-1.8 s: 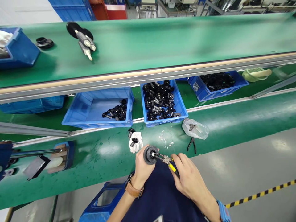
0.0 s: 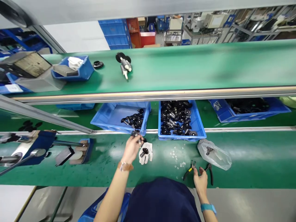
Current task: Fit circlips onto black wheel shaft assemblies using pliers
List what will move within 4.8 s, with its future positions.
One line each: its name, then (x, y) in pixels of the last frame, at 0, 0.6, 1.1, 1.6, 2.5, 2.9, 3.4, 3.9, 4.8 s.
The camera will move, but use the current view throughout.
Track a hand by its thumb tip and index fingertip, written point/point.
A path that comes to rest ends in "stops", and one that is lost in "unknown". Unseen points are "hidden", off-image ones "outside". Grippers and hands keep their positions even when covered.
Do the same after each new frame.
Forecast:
black wheel shaft assembly: hidden hidden hidden hidden (167, 119) (180, 153) (167, 160) stops
black-handled pliers: (209, 168) (209, 168) (209, 168) (209, 168) (209, 168) (209, 168) (209, 168) (206, 169) (192, 172)
left hand: (142, 135)/(140, 136) (145, 135)/(145, 135) (181, 132)/(182, 129) (181, 133)/(181, 129) (173, 121)/(169, 118) (183, 159)/(184, 150) (174, 164)/(172, 161) (168, 163)/(169, 157) (170, 165)/(170, 165)
right hand: (195, 167)/(198, 167) (189, 173)/(189, 173) (185, 167)/(183, 167) (187, 171)/(184, 171) (182, 165)/(180, 165) (177, 162)/(180, 152) (174, 168)/(176, 162) (203, 167)/(205, 168) (189, 173)/(187, 171)

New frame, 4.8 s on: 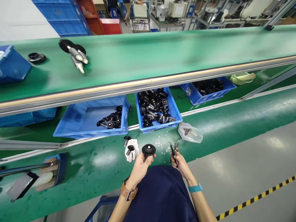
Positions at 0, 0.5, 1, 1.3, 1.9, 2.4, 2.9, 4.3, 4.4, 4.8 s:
black wheel shaft assembly: (148, 150) (156, 153) (144, 149) (143, 147) (134, 147) (144, 150) (146, 154) (139, 154) stops
black-handled pliers: (174, 154) (184, 145) (171, 148) (160, 142) (156, 143) (162, 142) (159, 149) (160, 158) stops
small metal circlip: hidden hidden hidden hidden hidden (161, 133) (153, 140) (151, 155) stops
left hand: (153, 154)/(154, 154) (157, 158)/(154, 152) (148, 153)/(146, 149) (145, 151)/(143, 144) (144, 149)/(143, 151) (153, 150)/(151, 154) (157, 156)/(149, 162) (151, 154)/(143, 161) stops
right hand: (172, 155)/(171, 155) (176, 147)/(174, 152) (166, 147)/(167, 148) (159, 145)/(161, 143) (156, 145)/(157, 143) (154, 146)/(155, 149) (154, 155)/(154, 153) (162, 159)/(159, 156) stops

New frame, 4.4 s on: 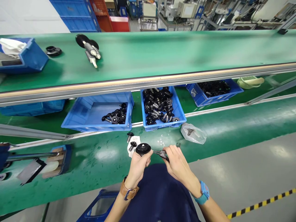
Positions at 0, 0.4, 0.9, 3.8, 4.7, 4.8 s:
black wheel shaft assembly: (143, 149) (143, 149) (142, 150) (144, 134) (136, 150) (136, 149)
black-handled pliers: (163, 155) (163, 155) (164, 155) (165, 151) (153, 150) (153, 150)
small metal circlip: (154, 152) (154, 152) (154, 152) hidden (143, 145) (142, 145)
left hand: (155, 150)/(147, 156) (155, 150)/(147, 157) (154, 150)/(147, 156) (145, 136)/(145, 136) (141, 148)/(140, 146) (141, 148)/(140, 145)
right hand: (165, 157)/(163, 153) (165, 157)/(163, 154) (165, 157)/(163, 154) (161, 150)/(162, 151) (156, 152)/(153, 152) (156, 153)/(153, 153)

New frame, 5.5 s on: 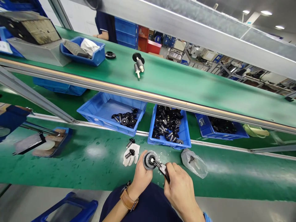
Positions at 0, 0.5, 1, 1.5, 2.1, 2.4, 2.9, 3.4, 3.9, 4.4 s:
black wheel shaft assembly: (151, 160) (151, 162) (151, 162) (150, 163) (151, 162) (151, 163) (150, 170) (147, 168) stops
small metal circlip: (153, 160) (152, 161) (153, 161) (153, 162) (153, 161) (153, 163) (151, 170) (148, 167) stops
left hand: (150, 163)/(154, 155) (150, 163)/(154, 159) (150, 163)/(155, 160) (149, 164)/(154, 161) (149, 163)/(154, 160) (151, 164)/(156, 163) (155, 171)/(154, 172) (153, 163)/(152, 165) (151, 163)/(152, 161) (155, 161)/(154, 162)
right hand: (170, 176)/(167, 175) (171, 178)/(167, 176) (172, 179)/(167, 176) (172, 182)/(167, 176) (171, 182)/(165, 176) (174, 178)/(168, 175) (176, 181)/(169, 179) (170, 183)/(164, 180) (167, 188)/(161, 180) (168, 188)/(163, 182)

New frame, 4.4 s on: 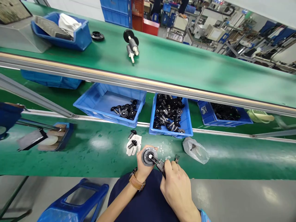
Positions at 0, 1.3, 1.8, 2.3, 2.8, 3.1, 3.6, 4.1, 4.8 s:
black wheel shaft assembly: (149, 157) (143, 154) (147, 159) (152, 161) (150, 162) (151, 162) (151, 162) (148, 161) (147, 158)
yellow-handled pliers: (176, 160) (176, 160) (178, 163) (186, 170) (177, 172) (176, 171) (174, 171) (168, 177) (160, 174)
black-handled pliers: (161, 166) (185, 158) stops
left hand: (157, 151)/(156, 152) (153, 153)/(150, 151) (157, 158)/(154, 156) (157, 160)/(160, 159) (155, 162)/(158, 159) (155, 162)/(158, 160) (154, 163)/(158, 161) (154, 154)/(155, 151) (151, 150)/(153, 148)
right hand: (170, 175)/(165, 170) (175, 161)/(181, 161) (172, 161)/(173, 160) (175, 173)/(173, 162) (174, 174)/(171, 163) (175, 174)/(171, 163) (179, 173)/(172, 161) (173, 181)/(169, 166) (168, 179)/(165, 171)

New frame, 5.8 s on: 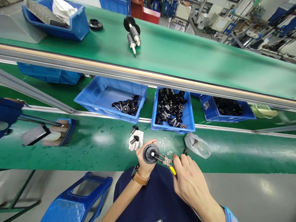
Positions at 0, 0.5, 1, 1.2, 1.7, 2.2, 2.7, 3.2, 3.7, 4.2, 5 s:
black wheel shaft assembly: (151, 154) (152, 153) (152, 153) (152, 152) (152, 151) (152, 151) (151, 151) (146, 146) (149, 156) (152, 158) (156, 157)
yellow-handled pliers: (169, 165) (170, 164) (171, 164) (170, 165) (171, 163) (170, 164) (169, 165) (170, 156) (176, 153) (179, 151) (179, 151)
left hand: (156, 145)/(157, 143) (157, 145)/(158, 143) (157, 146)/(158, 144) (157, 145)/(158, 142) (158, 144)/(159, 142) (158, 145)/(158, 142) (156, 144)/(157, 141) (153, 141)/(153, 140) (160, 147)/(161, 150) (163, 151)/(164, 153) (169, 154)/(167, 156)
right hand: (179, 171)/(173, 160) (179, 169)/(175, 160) (181, 172)/(176, 168) (179, 172)/(175, 168) (180, 169)/(176, 166) (179, 172)/(175, 167) (176, 172)/(171, 167) (168, 161)/(169, 161) unknown

